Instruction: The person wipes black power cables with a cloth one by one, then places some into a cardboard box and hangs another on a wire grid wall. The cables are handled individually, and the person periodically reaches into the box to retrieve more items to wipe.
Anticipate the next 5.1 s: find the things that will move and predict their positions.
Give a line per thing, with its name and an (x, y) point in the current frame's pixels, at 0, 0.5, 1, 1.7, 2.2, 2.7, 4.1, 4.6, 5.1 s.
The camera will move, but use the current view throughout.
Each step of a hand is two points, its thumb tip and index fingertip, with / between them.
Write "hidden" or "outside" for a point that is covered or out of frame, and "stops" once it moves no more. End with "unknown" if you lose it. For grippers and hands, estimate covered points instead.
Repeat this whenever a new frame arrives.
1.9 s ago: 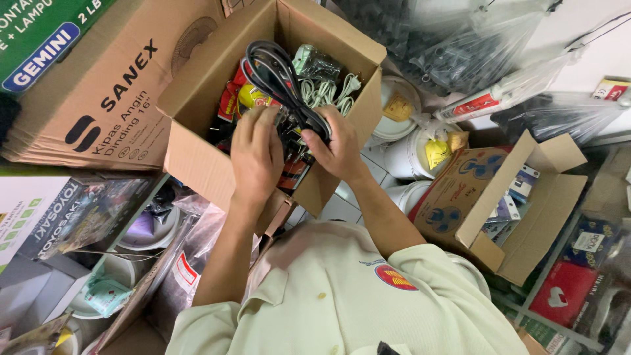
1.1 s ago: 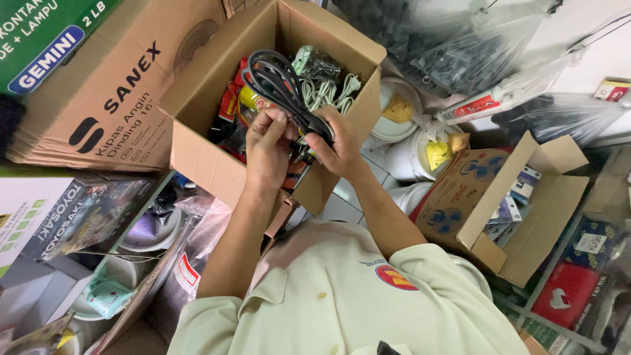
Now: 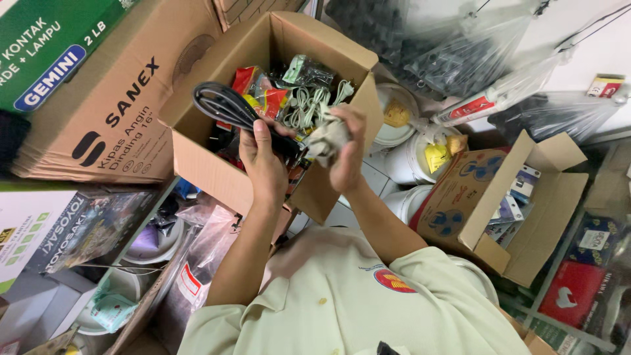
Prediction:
coiled black power cable: (246, 119) (344, 125) (450, 156) outside outside outside outside outside hidden
grey wiping cloth: (327, 137) (364, 146) (449, 167) outside outside outside hidden outside hidden
left hand: (258, 124)/(270, 126) (336, 144)/(341, 138) (422, 172)/(417, 172) (624, 71)/(620, 74) outside outside outside outside outside
right hand: (353, 145)/(335, 116) (365, 153)/(374, 126) (435, 165)/(439, 149) outside outside outside outside outside outside

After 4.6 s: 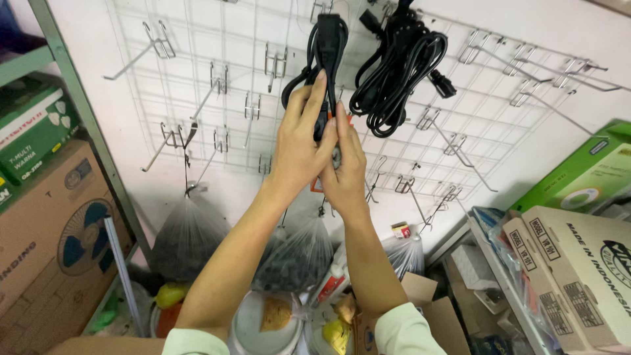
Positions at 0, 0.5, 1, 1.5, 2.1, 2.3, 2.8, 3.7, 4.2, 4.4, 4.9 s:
coiled black power cable: (328, 64) (329, 58) (325, 57) (326, 57) (331, 84) (331, 84) hidden hidden hidden hidden hidden
grey wiping cloth: (336, 156) hidden hidden hidden (349, 200) (347, 279) outside outside outside outside outside
left hand: (331, 122)/(322, 73) (331, 119)/(323, 70) (327, 122)/(320, 71) (319, 111)/(317, 66) (338, 209)/(334, 175) (332, 278)/(336, 246) outside outside outside outside outside
right hand: (324, 144)/(342, 102) (323, 142)/(339, 100) (324, 139)/(336, 97) (313, 143)/(331, 90) (344, 199)/(354, 176) (365, 296)/(347, 263) outside outside outside outside outside

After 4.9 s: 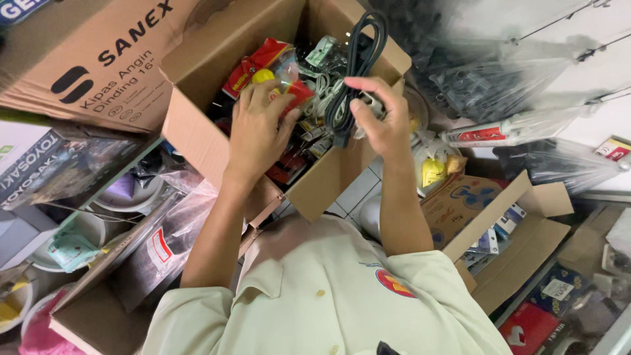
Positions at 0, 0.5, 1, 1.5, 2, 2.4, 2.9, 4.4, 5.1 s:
grey wiping cloth: (367, 110) (424, 103) (392, 70) (326, 138) (342, 140) (402, 118) (345, 144) (393, 113) (428, 115)
coiled black power cable: (355, 79) (317, 112) (333, 114) (281, 101) (271, 103) (287, 111) (280, 111) (363, 127) (372, 124)
red plastic packet with yellow item: (273, 79) (313, 84) stops
left hand: (296, 114)/(291, 97) (322, 130)/(331, 121) (331, 126)/(343, 126) (299, 119)/(310, 109) (273, 108)/(288, 109) (300, 116)/(305, 111) (298, 116)/(302, 109) (361, 150)/(355, 114) (355, 144)/(353, 119)
right hand: (353, 107)/(348, 86) (457, 94)/(462, 63) (410, 57)/(402, 46) (318, 140)/(323, 126) (333, 138)/(331, 123) (407, 108)/(409, 100) (340, 143)/(342, 129) (388, 104)/(388, 98) (427, 101)/(440, 94)

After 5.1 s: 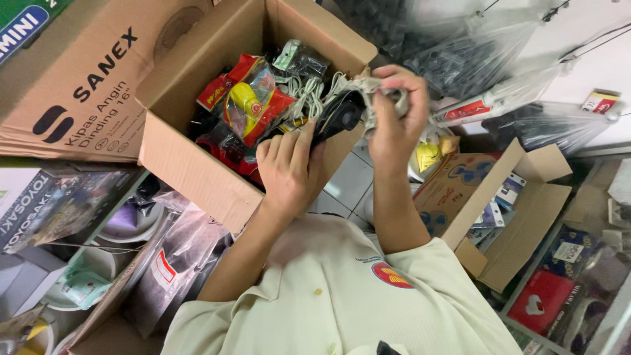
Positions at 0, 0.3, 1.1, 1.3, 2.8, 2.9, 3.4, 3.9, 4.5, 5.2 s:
grey wiping cloth: (383, 102) (349, 108) (354, 119) (365, 103) (279, 136) (308, 143) (302, 139) (307, 139) (325, 144) (327, 149)
coiled black power cable: (331, 120) (324, 127) (312, 119) (312, 123) (261, 102) (256, 111) (279, 101) (276, 98) (313, 115) (315, 116)
left hand: (319, 143)/(310, 119) (319, 140)/(312, 120) (298, 143)/(291, 123) (298, 143)/(290, 128) (235, 128)/(275, 106) (243, 112)/(271, 88) (286, 123)/(291, 99) (286, 120)/(289, 101) (313, 138)/(299, 114) (318, 141)/(305, 121)
right hand: (379, 88)/(389, 79) (351, 118)/(349, 113) (340, 121)/(344, 116) (352, 93)/(356, 92) (269, 145)/(274, 138) (292, 128)/(298, 125) (288, 143)/(288, 122) (290, 137)/(291, 121) (308, 150)/(303, 135) (313, 151)/(305, 140)

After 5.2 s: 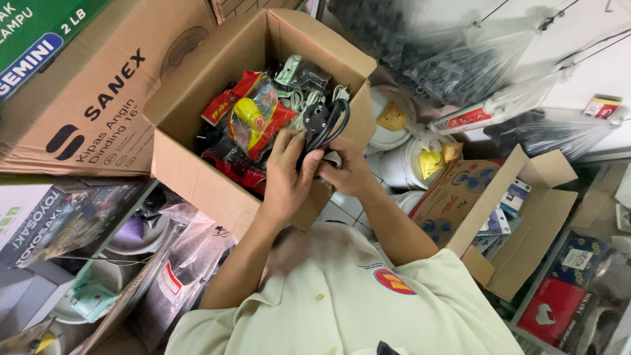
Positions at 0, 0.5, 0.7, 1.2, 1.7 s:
grey wiping cloth: (331, 159) (326, 153) (331, 174) (324, 169) (339, 151)
coiled black power cable: (319, 128) (303, 118) (327, 131) (305, 119) (271, 118)
left hand: (322, 151)/(310, 133) (306, 139)/(302, 135) (319, 153)/(313, 130) (306, 142)/(300, 135) (273, 132)/(279, 120)
right hand: (317, 161)/(310, 150) (322, 151)/(321, 136) (324, 144)/(315, 137) (313, 145)/(312, 142) (347, 115)/(337, 132)

